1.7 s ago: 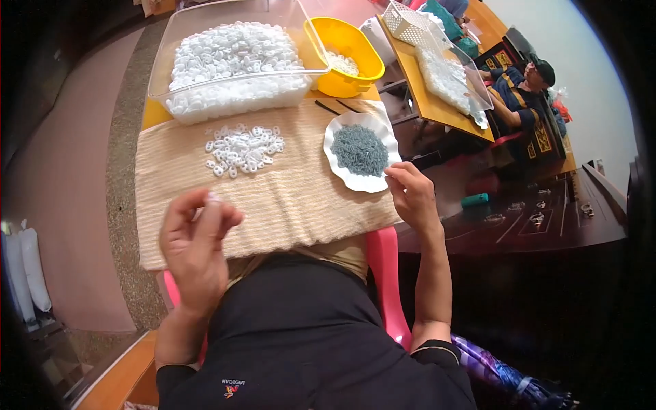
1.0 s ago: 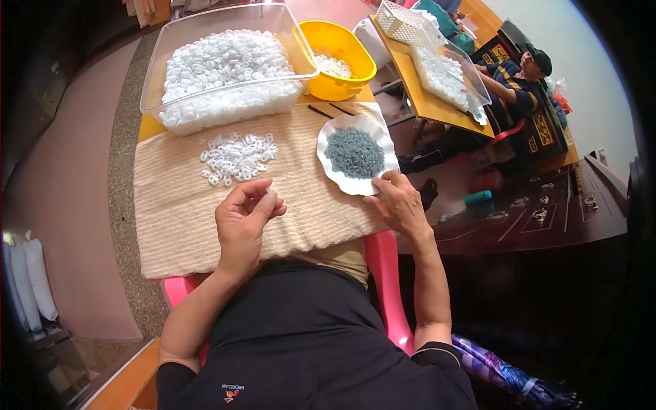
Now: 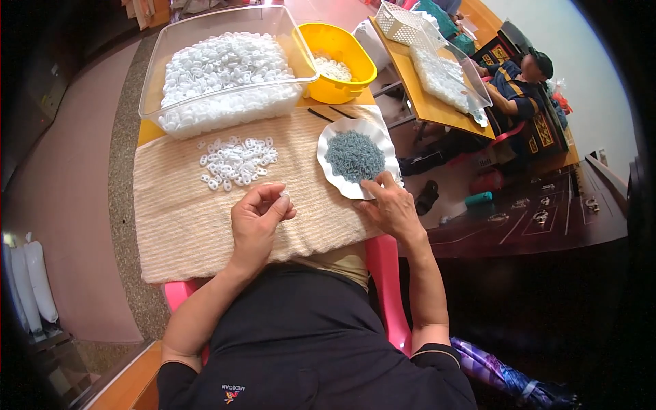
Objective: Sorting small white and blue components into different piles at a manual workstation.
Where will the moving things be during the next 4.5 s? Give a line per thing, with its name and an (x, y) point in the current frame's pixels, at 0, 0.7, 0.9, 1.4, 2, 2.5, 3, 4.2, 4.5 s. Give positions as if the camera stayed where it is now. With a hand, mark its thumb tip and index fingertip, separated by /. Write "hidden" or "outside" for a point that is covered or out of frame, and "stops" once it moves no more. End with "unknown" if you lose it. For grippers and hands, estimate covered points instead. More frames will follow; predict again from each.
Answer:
small white plastic clip half: (285, 195) (286, 199) (286, 201) (290, 205) (306, 214) (308, 219) hidden (304, 212) (305, 212)
tiny blue-grey spring: hidden hidden hidden (371, 198) (340, 204) (312, 217) hidden hidden (308, 212)
left hand: (284, 199)/(284, 188) (286, 204)/(285, 193) (286, 205)/(286, 194) (289, 209)/(289, 198) (302, 216)/(303, 211) (306, 222)/(304, 219) (307, 226)/(303, 221) (301, 216)/(299, 214) (299, 215)/(300, 212)
right hand: (365, 205)/(367, 185) (369, 203)/(369, 192) (371, 202)/(370, 195) (373, 197)/(374, 194) (343, 203)/(340, 203) (316, 221)/(314, 222) (317, 219)/(315, 231) (313, 220)/(308, 213) (313, 217)/(310, 213)

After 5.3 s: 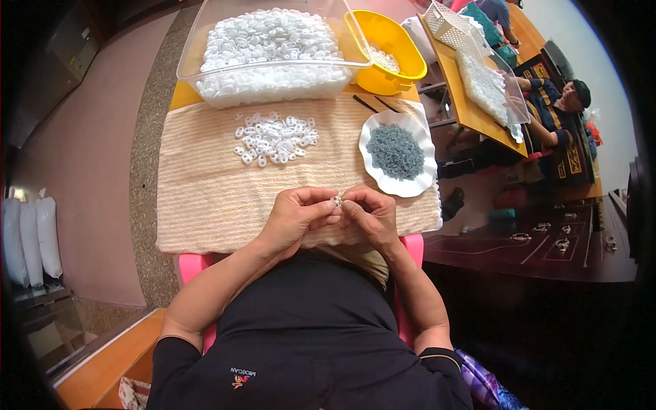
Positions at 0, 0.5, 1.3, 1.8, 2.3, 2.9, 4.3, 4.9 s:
small white plastic clip half: (337, 201) (337, 202) (336, 205) (331, 190) (327, 187) (320, 181) (314, 178) (314, 176)
tiny blue-grey spring: (340, 201) (339, 202) (339, 204) (334, 189) (332, 187) hidden hidden hidden
small white plastic clip half: hidden hidden hidden hidden hidden (330, 158) (320, 179) (325, 175)
left hand: (331, 203)/(335, 195) (332, 204)/(336, 198) (334, 209)/(337, 203) (324, 193)/(328, 187) (321, 190)/(325, 181) (314, 185)/(317, 177) (307, 180)/(309, 172) (307, 180)/(309, 172)
right hand: (345, 203)/(343, 200) (346, 204)/(342, 202) (343, 208)/(341, 208) (340, 175)/(338, 172) (315, 149)/(311, 140) (332, 161)/(329, 155) (328, 187)/(321, 174) (331, 177)/(322, 169)

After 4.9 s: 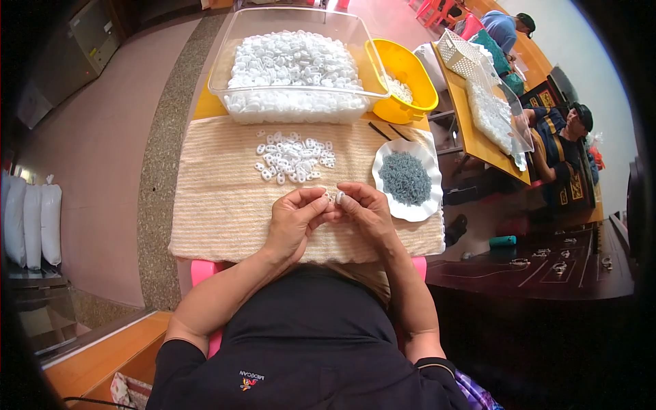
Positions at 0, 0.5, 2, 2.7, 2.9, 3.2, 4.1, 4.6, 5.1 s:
small white plastic clip half: (329, 197) (328, 198) (334, 204) (341, 211) (341, 211) (338, 209) hidden hidden hidden
left hand: (322, 200)/(325, 192) (322, 200)/(324, 193) (329, 205)/(331, 199) (335, 212)/(335, 210) (335, 213)/(335, 211) (335, 210)/(335, 210) (337, 208)/(338, 209) (334, 205)/(335, 205) (322, 196)/(326, 197)
right hand: (345, 198)/(336, 190) (342, 202)/(336, 187) (342, 209)/(335, 195) (347, 216)/(337, 203) (346, 217)/(336, 204) (344, 215)/(333, 203) (341, 170)/(340, 164) (338, 166)/(339, 165) (333, 198)/(329, 191)

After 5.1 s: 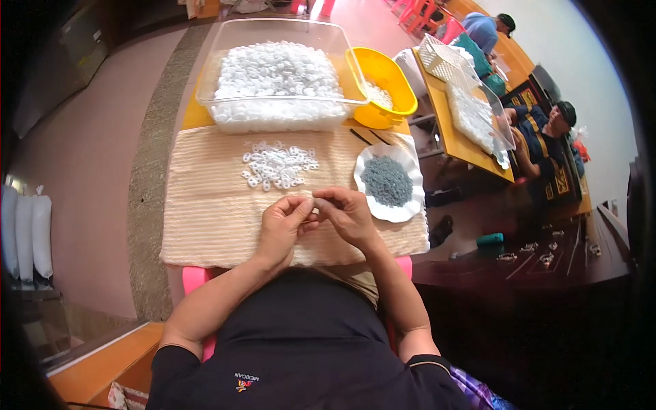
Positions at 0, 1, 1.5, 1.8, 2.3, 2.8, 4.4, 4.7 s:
small white plastic clip half: (313, 200) (317, 210) (318, 210) (319, 211) (318, 211) (319, 212) (334, 220) (334, 223)
left hand: (307, 201)/(311, 201) (312, 209)/(314, 203) (313, 210)/(315, 205) (314, 210)/(316, 205) (314, 211)/(315, 206) (315, 212)/(316, 206) (328, 220)/(328, 218) (329, 223)/(328, 222)
right hand: (318, 202)/(314, 196) (370, 214)/(379, 197) (365, 211)/(373, 199) (365, 210)/(372, 198) (365, 207)/(368, 199) (367, 203)/(369, 203) (342, 223)/(341, 225) (339, 225)/(337, 226)

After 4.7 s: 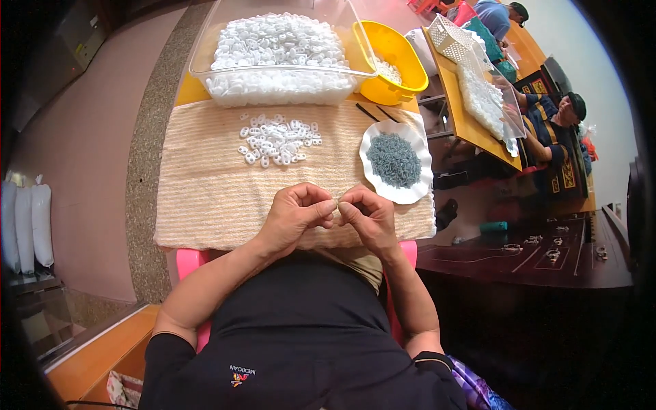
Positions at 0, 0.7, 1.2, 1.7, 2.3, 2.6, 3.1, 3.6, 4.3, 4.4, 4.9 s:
right hand: (342, 205)/(340, 206) (345, 206)/(339, 211) (346, 209)/(342, 211) (345, 210)/(341, 214) (343, 212)/(344, 206) (345, 208)/(345, 205) (391, 177)/(395, 170) (337, 203)/(336, 196) (341, 200)/(336, 201) (345, 195)/(342, 195) (365, 190)/(365, 180)

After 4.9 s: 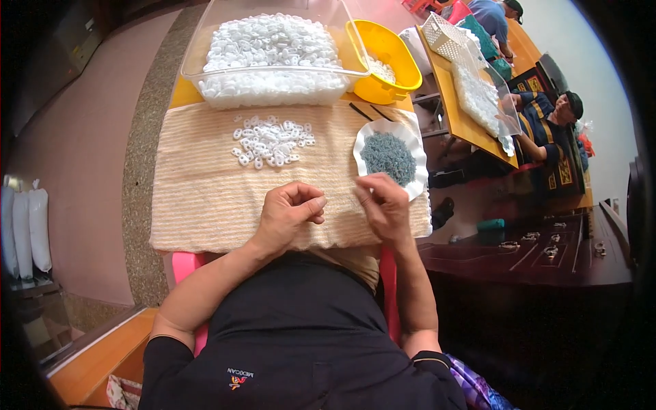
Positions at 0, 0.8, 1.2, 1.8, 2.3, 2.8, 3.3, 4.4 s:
small white plastic clip half: (328, 200) (327, 198) (326, 198) (325, 199) (325, 201) (326, 198) (328, 198) (320, 190)
left hand: (322, 201)/(323, 198) (319, 197)/(324, 192) (319, 198)/(322, 192) (319, 199)/(322, 193) (322, 203)/(325, 199) (321, 201)/(324, 195) (321, 199)/(325, 192) (314, 192)/(316, 186)
right hand: (360, 191)/(360, 181) (336, 198)/(334, 199) (334, 198)/(333, 200) (333, 200)/(332, 201) (332, 203)/(331, 204) (333, 201)/(330, 200) (313, 176)/(312, 166) (328, 170)/(325, 160)

